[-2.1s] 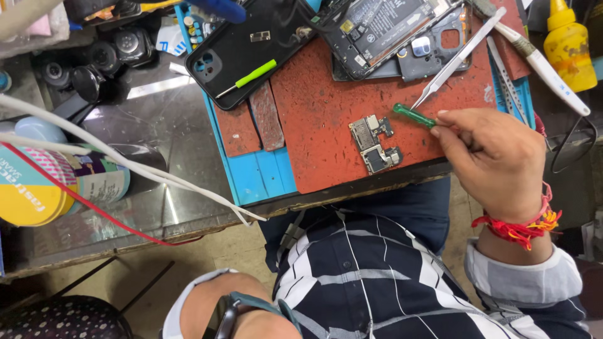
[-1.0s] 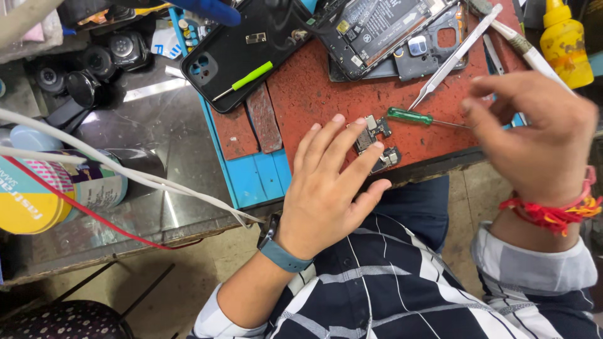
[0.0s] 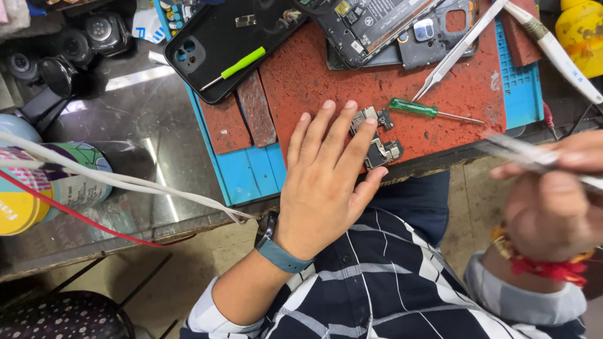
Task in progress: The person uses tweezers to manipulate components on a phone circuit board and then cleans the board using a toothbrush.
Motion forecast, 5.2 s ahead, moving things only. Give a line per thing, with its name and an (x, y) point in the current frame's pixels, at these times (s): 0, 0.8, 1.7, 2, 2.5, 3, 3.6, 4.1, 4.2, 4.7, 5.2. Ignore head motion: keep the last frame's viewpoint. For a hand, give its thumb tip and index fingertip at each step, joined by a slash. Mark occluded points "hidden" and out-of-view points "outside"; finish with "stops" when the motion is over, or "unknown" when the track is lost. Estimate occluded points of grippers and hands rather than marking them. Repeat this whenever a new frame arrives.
perforated metal tweezers: (548, 163) (492, 183) (450, 188) (446, 189) (445, 193) stops
left hand: (381, 171)/(370, 119) (379, 171)/(371, 122) (380, 166)/(380, 131) stops
right hand: (541, 177)/(555, 156) (487, 181)/(496, 169) (413, 173)/(429, 166) (407, 173)/(425, 166) (407, 175)/(425, 171) (406, 173)/(423, 170) (405, 171)/(423, 170) stops

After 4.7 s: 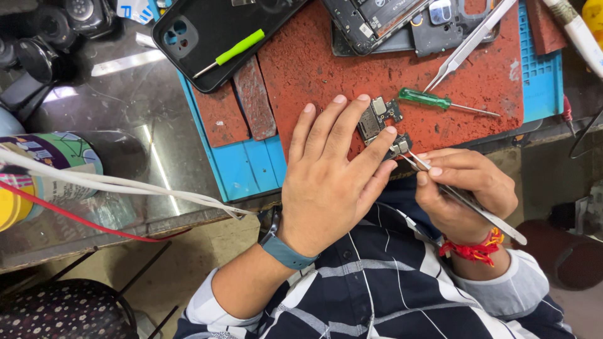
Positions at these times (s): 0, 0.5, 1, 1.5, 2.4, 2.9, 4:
perforated metal tweezers: (465, 197) (462, 197) (474, 192) (544, 172) (493, 89) (528, 81) (503, 166)
right hand: (418, 167)/(438, 168) (415, 166)/(435, 171) (426, 169)/(445, 167) (601, 158)/(539, 168) (501, 94)/(532, 76) (528, 99)/(566, 58) (512, 182)/(500, 167)

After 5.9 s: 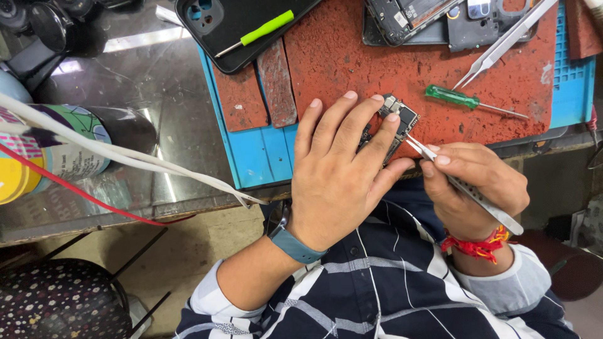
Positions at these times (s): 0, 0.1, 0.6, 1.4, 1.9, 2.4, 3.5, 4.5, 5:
perforated metal tweezers: (464, 186) (465, 185) (468, 185) (469, 184) (470, 188) (478, 190) (468, 187) stops

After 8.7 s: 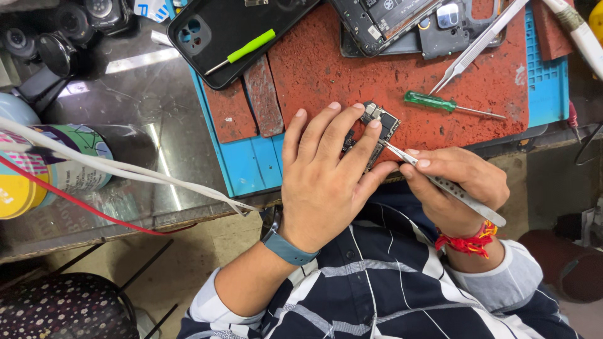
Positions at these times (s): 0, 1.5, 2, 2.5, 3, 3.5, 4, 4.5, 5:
phone circuit board: (371, 135) (381, 138) (382, 138) (382, 137) (380, 138) (379, 136) (384, 139) stops
perforated metal tweezers: (443, 183) (452, 205) (448, 194) (444, 193) (447, 194) (439, 195) (483, 195) (478, 202) (479, 199)
left hand: (389, 166)/(373, 125) (378, 175)/(375, 130) unknown
right hand: (404, 163)/(422, 159) (418, 191)/(434, 183) (413, 178)/(430, 171) (406, 176)/(424, 171) (403, 172)/(422, 168) (402, 176)/(419, 173) (438, 182)/(455, 169) (432, 196)/(441, 189) (433, 188)/(448, 180)

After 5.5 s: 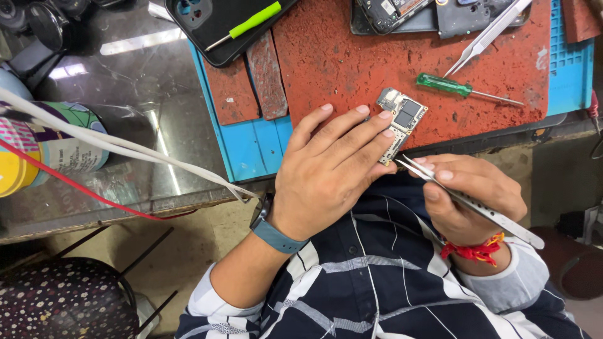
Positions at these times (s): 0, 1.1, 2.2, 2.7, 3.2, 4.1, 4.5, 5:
phone circuit board: (395, 126) (395, 126) (394, 127) (383, 117) stops
perforated metal tweezers: (470, 201) (455, 203) (486, 200) (476, 202) (458, 202) (555, 193) (432, 153) (416, 154)
left hand: (389, 169)/(389, 134) (387, 169)/(387, 132) (391, 173)/(392, 139) (396, 160)/(391, 127) (394, 159)/(390, 125) (392, 156)/(390, 122) stops
right hand: (425, 185)/(445, 170) (414, 183)/(432, 173) (453, 181)/(466, 166) (437, 181)/(459, 169) (423, 180)/(443, 171) (526, 184)/(480, 174) (408, 155)/(417, 142) (403, 160)/(413, 144)

